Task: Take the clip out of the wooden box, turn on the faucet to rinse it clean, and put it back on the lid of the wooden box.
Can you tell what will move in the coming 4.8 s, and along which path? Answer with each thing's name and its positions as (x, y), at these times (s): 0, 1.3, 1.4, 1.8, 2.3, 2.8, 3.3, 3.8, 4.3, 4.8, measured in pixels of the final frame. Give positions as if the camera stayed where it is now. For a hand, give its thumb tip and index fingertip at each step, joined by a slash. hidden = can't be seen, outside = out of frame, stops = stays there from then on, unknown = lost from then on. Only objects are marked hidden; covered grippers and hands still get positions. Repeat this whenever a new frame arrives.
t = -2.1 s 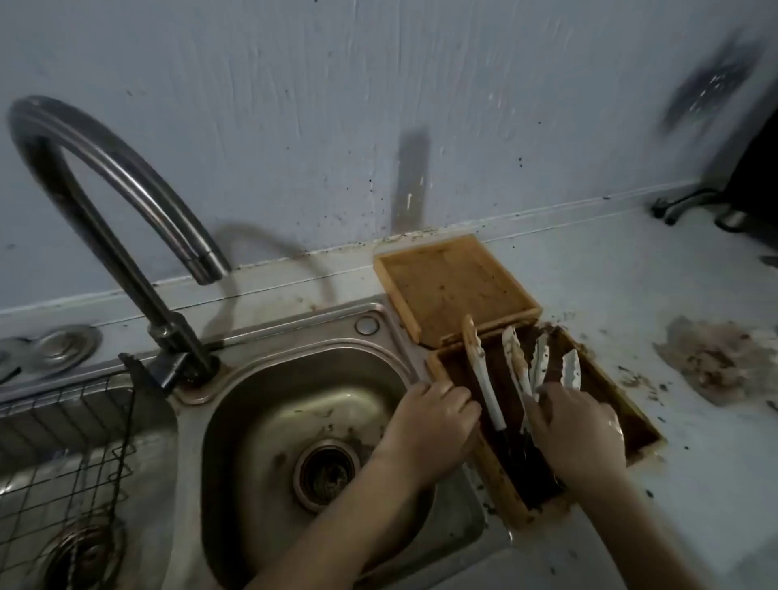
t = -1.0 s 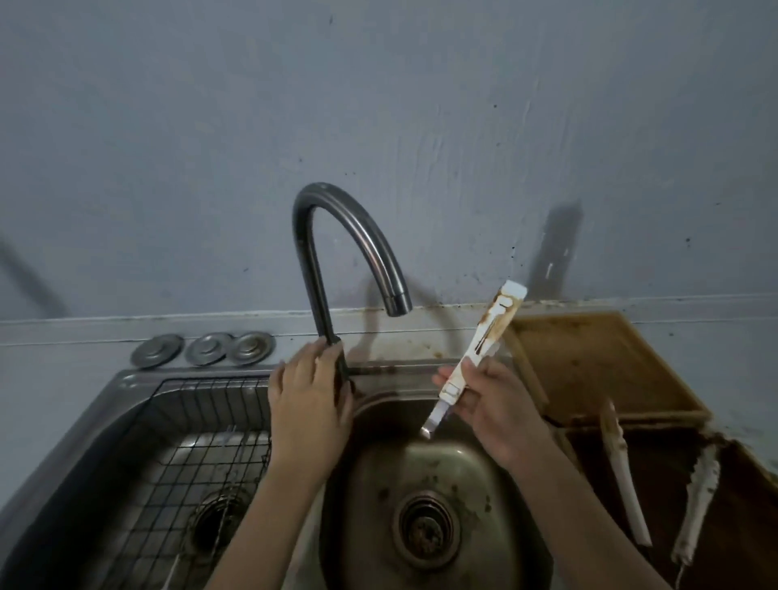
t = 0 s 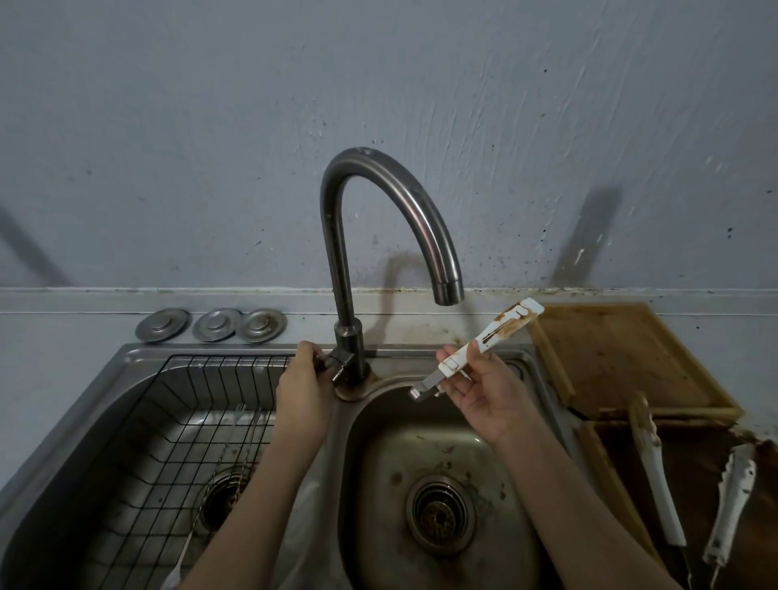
white plastic tongs with metal spring: (480, 346) (477, 358) (476, 355) (450, 361) (453, 368) (451, 371) (407, 411) (420, 413) (448, 425) (450, 426)
left hand: (328, 366)/(325, 363) (421, 404)/(431, 421) (422, 403)/(435, 427) (405, 400)/(413, 429) (409, 412)/(416, 437) (426, 436)/(423, 463) (416, 406)/(436, 418) (426, 406)/(449, 428) (416, 408)/(435, 429) (407, 401)/(428, 423)
right hand: (461, 344)/(454, 342) (458, 361)/(451, 357) (457, 363)/(445, 362) (422, 381)/(412, 383) (419, 387)/(411, 384) (447, 380)/(428, 389) (431, 415)/(437, 445) (452, 421)/(462, 454) (484, 430)/(500, 464) (486, 429)/(504, 466)

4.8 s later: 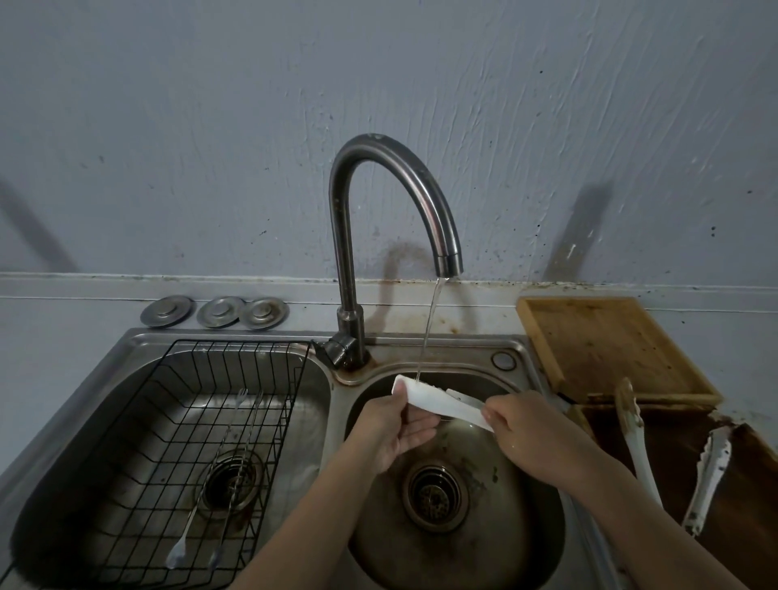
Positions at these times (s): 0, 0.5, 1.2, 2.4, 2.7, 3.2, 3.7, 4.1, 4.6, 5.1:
white plastic tongs with metal spring: (446, 404) (458, 384) (471, 379) (481, 385) (480, 389) (487, 388) (478, 386) (492, 399) (484, 395) (464, 399)
left hand: (405, 382)/(425, 404) (466, 410)/(448, 409) (410, 373)/(425, 386) (404, 377)/(416, 393) (396, 381)/(420, 381) (433, 369)/(438, 359) (426, 366)/(433, 361) (426, 408)/(450, 404) (439, 397)/(423, 395) (420, 386)/(422, 384)
right hand: (480, 406)/(496, 438) (472, 409)/(462, 407) (483, 404)/(480, 402) (522, 393)/(525, 418) (502, 398)/(494, 412) (521, 396)/(509, 384) (517, 403)/(503, 391) (538, 391)/(529, 382) (526, 398)/(514, 379) (483, 379)/(466, 385)

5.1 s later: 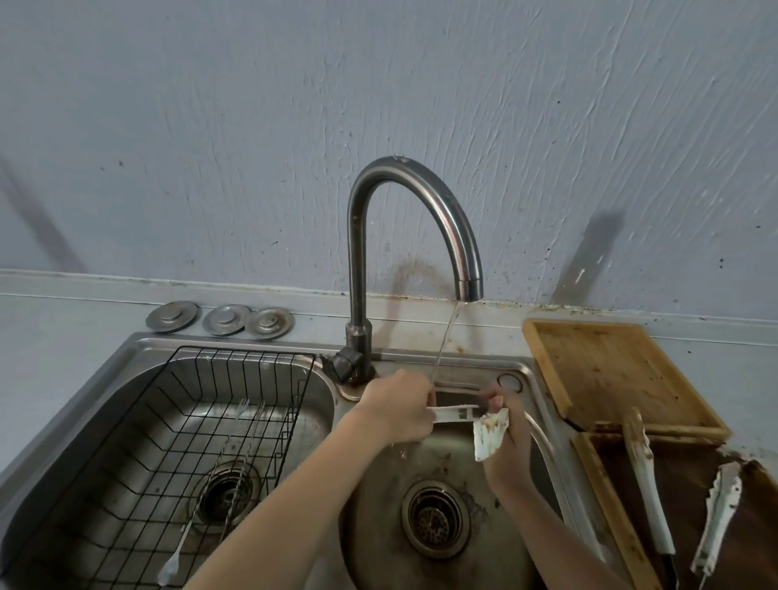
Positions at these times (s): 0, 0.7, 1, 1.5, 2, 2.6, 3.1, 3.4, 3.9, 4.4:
white plastic tongs with metal spring: (472, 422) (432, 437) (433, 439) (443, 451) (457, 423) (459, 444) (551, 410) (542, 362) (446, 339) (426, 373)
left hand: (427, 406)/(429, 405) (429, 408)/(424, 416) (460, 392)/(421, 413) (424, 419)/(422, 432) (408, 395)/(410, 408) (415, 372)/(419, 382) (393, 402)/(398, 414) (426, 409)/(435, 417) (429, 388)/(434, 379) (432, 403)/(446, 392)
right hand: (491, 402)/(474, 407) (464, 389)/(447, 391) (467, 382)/(461, 401) (458, 394)/(458, 405) (516, 397)/(510, 391) (519, 460)/(499, 444) (595, 451)/(577, 428) (546, 411)/(545, 394) (469, 372)/(450, 390) (439, 390)/(437, 417)

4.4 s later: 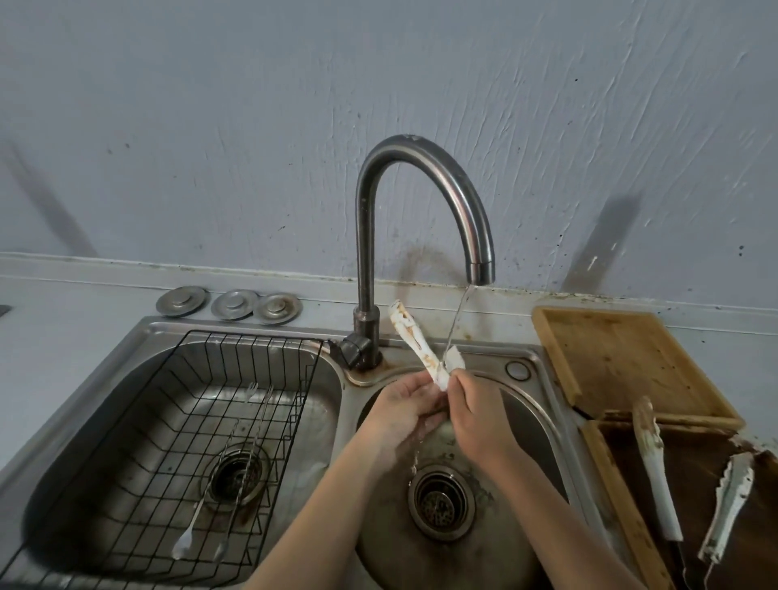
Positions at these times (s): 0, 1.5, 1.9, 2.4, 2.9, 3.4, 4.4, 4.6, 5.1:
white plastic tongs with metal spring: (434, 359) (452, 374) (439, 368) (439, 379) (448, 396) (458, 395) (473, 413) (477, 410) (487, 384)
left hand: (440, 388)/(455, 377) (462, 396)/(463, 399) (453, 387)/(464, 384) (451, 384)/(465, 393) (425, 381)/(453, 395) (464, 395)/(482, 405) (449, 389)/(464, 404) (429, 381)/(437, 376) (437, 375)/(432, 372)
right hand: (447, 376)/(445, 402) (462, 405)/(467, 423) (465, 383)/(481, 414) (475, 395)/(493, 427) (476, 411)/(498, 440) (475, 430)/(495, 437) (503, 434)/(511, 446) (502, 433)/(512, 436) (512, 395)/(528, 371)

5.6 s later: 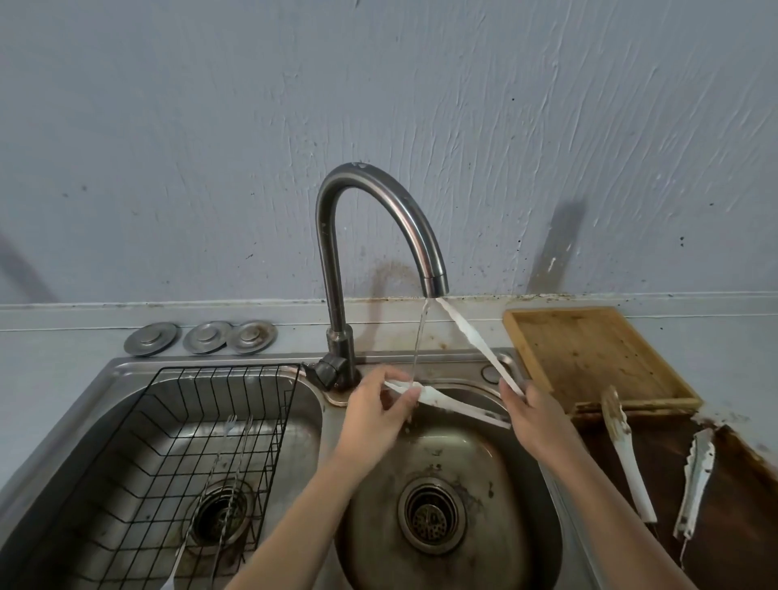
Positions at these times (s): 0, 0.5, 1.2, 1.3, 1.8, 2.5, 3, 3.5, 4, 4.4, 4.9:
white plastic tongs with metal spring: (468, 380) (465, 379) (463, 404) (462, 404) (443, 407) (441, 416) (441, 411) (421, 395) (416, 391) (398, 397) (414, 404)
left hand: (417, 385)/(411, 380) (426, 382)/(393, 355) (392, 383)/(412, 388) (397, 375)/(415, 384) (397, 375)/(410, 384) (422, 372)/(426, 388) (410, 350)/(422, 362) (376, 386)/(395, 392) (411, 435)/(430, 441) (344, 410)/(364, 413) (321, 375)/(321, 394)
right hand: (499, 378)/(501, 403) (495, 387)/(496, 416) (482, 413)/(474, 410) (478, 413)/(466, 419) (440, 437)/(439, 441) (457, 414)/(458, 463) (457, 400)/(461, 453) (451, 377)/(443, 374) (410, 349)/(411, 340) (426, 367)/(419, 352) (423, 388)/(407, 432)

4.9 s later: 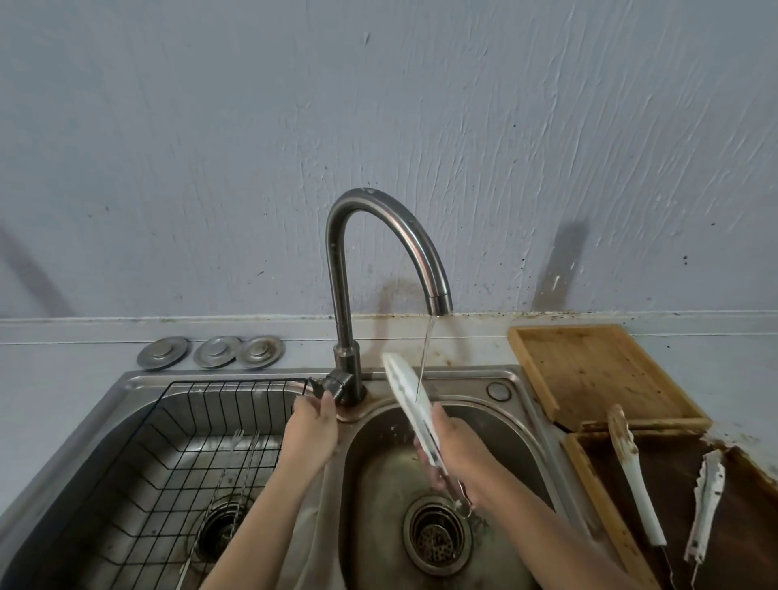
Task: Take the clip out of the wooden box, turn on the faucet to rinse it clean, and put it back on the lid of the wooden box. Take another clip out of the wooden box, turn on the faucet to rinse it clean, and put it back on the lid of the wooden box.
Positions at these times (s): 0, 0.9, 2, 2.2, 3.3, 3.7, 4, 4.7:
white plastic tongs with metal spring: (419, 420) (430, 448) (590, 366) (578, 362) (567, 371) stops
white plastic tongs with metal spring: (672, 499) (672, 499) (672, 499) (672, 499) (676, 491) (632, 393) (501, 385) (454, 376)
metal faucet lever handle: (323, 388) (332, 373) (326, 383) stops
left hand: (328, 390)/(328, 409) (332, 382)/(316, 369) (536, 398)/(559, 376) (529, 408)/(553, 385) (534, 487)/(595, 458) (524, 425)/(536, 420) (397, 384)/(404, 358) (334, 383)/(328, 377)
right hand: (428, 404)/(412, 448) (455, 444)/(454, 459) (589, 373)/(610, 366) (579, 369)/(600, 357) (634, 485)/(647, 500) (598, 410)/(611, 423) (495, 397)/(489, 385) (431, 398)/(439, 376)

